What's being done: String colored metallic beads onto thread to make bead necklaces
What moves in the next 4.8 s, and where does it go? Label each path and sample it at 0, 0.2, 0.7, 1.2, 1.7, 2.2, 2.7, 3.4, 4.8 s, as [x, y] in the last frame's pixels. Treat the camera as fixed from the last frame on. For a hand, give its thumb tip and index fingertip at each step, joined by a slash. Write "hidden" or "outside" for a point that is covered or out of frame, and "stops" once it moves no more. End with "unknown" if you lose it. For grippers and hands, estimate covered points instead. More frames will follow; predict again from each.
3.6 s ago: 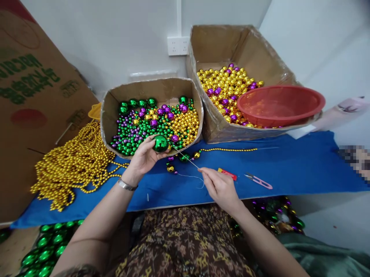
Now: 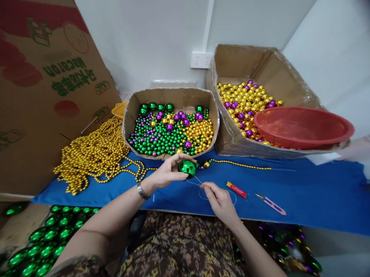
large green metallic bead: [187, 168] [188, 167] [190, 172] [205, 174] [215, 178] [221, 182] [224, 187] [231, 191] [210, 217]
long beading needle: [198, 180] [198, 179] [198, 181] [202, 164] [212, 164] [219, 165] [223, 170] hidden hidden
medium gold bead: [179, 151] [179, 151] [179, 151] hidden hidden hidden [168, 129] [172, 144] [172, 144]
purple metallic bead: [188, 144] [188, 144] [188, 144] [188, 144] [178, 135] [168, 127] [170, 132] [171, 137] [171, 137]
left hand: [188, 177]/[192, 158] [188, 173]/[192, 156] [191, 178]/[193, 161] [187, 155]/[188, 144] [188, 148]/[192, 145] [177, 140]/[175, 135] [178, 146]/[174, 134] [175, 216]/[183, 212] [139, 192]/[143, 190]
right hand: [205, 188]/[199, 187] [204, 186]/[199, 186] [204, 187]/[199, 186] [210, 187]/[209, 193] [218, 190]/[216, 198] [222, 194]/[220, 202] [223, 201]/[222, 207] [221, 208]/[223, 209] [199, 239]/[205, 228]

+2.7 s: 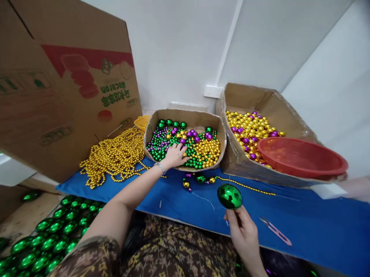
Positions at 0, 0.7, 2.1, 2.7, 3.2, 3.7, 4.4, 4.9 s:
large green metallic bead: [230, 196] [236, 200] [219, 210] [226, 207] [221, 208] [219, 203] [214, 194] [214, 191]
long beading needle: [230, 182] hidden hidden hidden [222, 189] [220, 185] [215, 177] [216, 176]
medium gold bead: [183, 142] [184, 155] stops
left hand: [189, 158]/[187, 147] [182, 220]/[190, 218] [149, 194]/[152, 194] [148, 194]/[149, 184] stops
right hand: [229, 208]/[227, 215] [226, 214]/[228, 218] [209, 230]/[213, 224] [216, 231]/[220, 224] [215, 227]/[214, 224] [213, 222]/[212, 218] [211, 207]/[209, 209] [210, 204]/[209, 208]

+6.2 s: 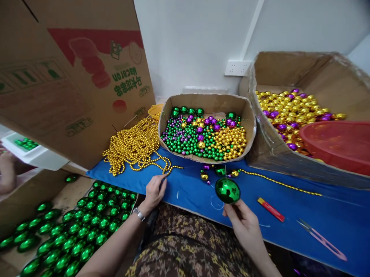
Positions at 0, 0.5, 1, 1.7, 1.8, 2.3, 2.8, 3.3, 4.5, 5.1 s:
large green metallic bead: [227, 190] [234, 193] [235, 187] [242, 182] [243, 182] [240, 186] [243, 187] [244, 187] [232, 185] [234, 187]
long beading needle: [226, 173] [232, 176] [231, 170] [239, 166] [240, 166] [236, 168] [238, 169] [240, 169] [227, 175] [231, 169]
small gold bead: hidden hidden hidden [240, 170] [242, 170] hidden hidden hidden [230, 174] [232, 176]
left hand: [165, 180]/[168, 174] [176, 138]/[174, 137] [191, 144]/[189, 136] [206, 146]/[210, 148] [204, 146]/[209, 148] [216, 145]/[218, 146] [218, 144]/[222, 144] [222, 148]/[225, 149] [229, 168]/[229, 163] [228, 170]/[229, 167]
right hand: [226, 203]/[225, 208] [232, 205]/[230, 209] [236, 199]/[233, 204] [243, 196]/[241, 200] [244, 196]/[241, 200] [243, 201]/[238, 203] [245, 200]/[241, 202] [248, 202]/[243, 204] [240, 198]/[236, 199] [236, 199]/[234, 202]

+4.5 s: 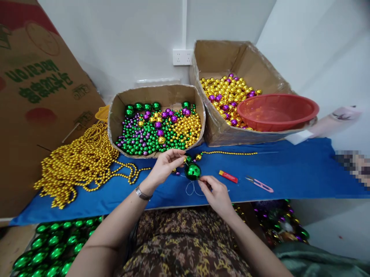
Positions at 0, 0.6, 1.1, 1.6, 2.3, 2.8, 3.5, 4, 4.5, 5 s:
large green metallic bead: [193, 172] [194, 173] [195, 174] [195, 173] [193, 172] [191, 176] [192, 179] [198, 183] [202, 184] [191, 176]
long beading needle: [187, 164] [191, 157] [189, 158] [190, 157] [189, 156] [186, 164] [195, 165] [202, 156] [225, 146] [284, 139]
left hand: [185, 158]/[185, 153] [183, 160]/[185, 157] [167, 146]/[170, 146] [165, 137]/[168, 136] [175, 141]/[177, 138] [188, 163]/[186, 163] [194, 162]/[192, 163] [205, 188]/[204, 185] [205, 186]/[208, 180] [193, 183]/[195, 174]
right hand: [200, 181]/[198, 182] [198, 183]/[198, 186] [199, 183]/[198, 186] [199, 182]/[200, 186] [198, 182]/[198, 186] [196, 183]/[196, 186] [195, 175]/[189, 172] [204, 170]/[198, 170] [219, 166]/[213, 167] [259, 158]/[250, 158]

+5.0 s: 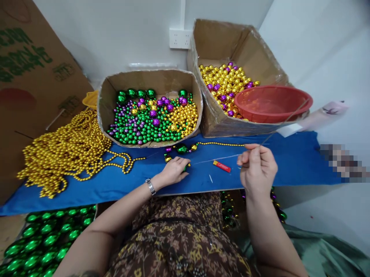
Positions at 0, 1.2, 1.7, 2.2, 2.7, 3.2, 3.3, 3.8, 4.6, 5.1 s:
large green metallic bead: [187, 165] hidden [167, 167] stops
long beading needle: [280, 128] [319, 138] [301, 128] [300, 132] [301, 136] [293, 125] [291, 125] [279, 128] [245, 137] [197, 149]
medium gold bead: hidden [173, 128] [173, 128] [173, 128] [173, 128] [173, 128] [173, 128] [173, 128] [171, 130] [161, 137]
left hand: [187, 172]/[190, 164] [172, 170]/[183, 162] [167, 160]/[167, 146] [162, 159]/[167, 152] [164, 163]/[170, 157] [161, 157]/[166, 151] [158, 149]/[163, 143] [161, 135]/[161, 135] [174, 132]/[175, 127] [160, 136]/[162, 130]
right hand: [254, 147]/[245, 147] [288, 149]/[279, 149] [269, 149]/[261, 148] [271, 148]/[264, 147] [278, 147]/[270, 145] [261, 147]/[254, 145] [257, 147]/[251, 145] [252, 148]/[245, 146] [233, 156]/[225, 153] [207, 165]/[201, 163]

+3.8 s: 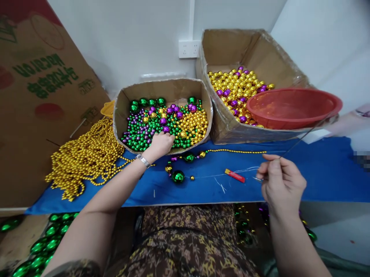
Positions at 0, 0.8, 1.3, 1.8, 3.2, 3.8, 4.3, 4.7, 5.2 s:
long beading needle: [304, 138] [262, 146] [208, 157] [202, 160] [201, 161] [195, 166] [197, 169] [197, 171] [196, 173]
medium gold bead: [183, 135] [181, 137] [171, 145] [170, 144] hidden [179, 145] stops
purple metallic bead: [166, 129] [166, 129] [166, 129] [166, 129] [178, 144] [177, 149] [184, 160] [184, 162] [181, 164]
left hand: [171, 142]/[171, 142] [184, 139]/[185, 134] [171, 144]/[173, 138] [173, 143]/[174, 138] [179, 143]/[179, 136] [174, 146]/[179, 143] [186, 160]/[186, 151] [184, 163]/[185, 154] [183, 166]/[183, 156]
right hand: [271, 159]/[263, 156] [249, 167]/[240, 163] [219, 175]/[213, 172] [216, 177]/[210, 174] [216, 179]/[209, 174] [211, 180]/[205, 177] [208, 180]/[201, 178] [208, 182]/[201, 180] [207, 183]/[200, 181]

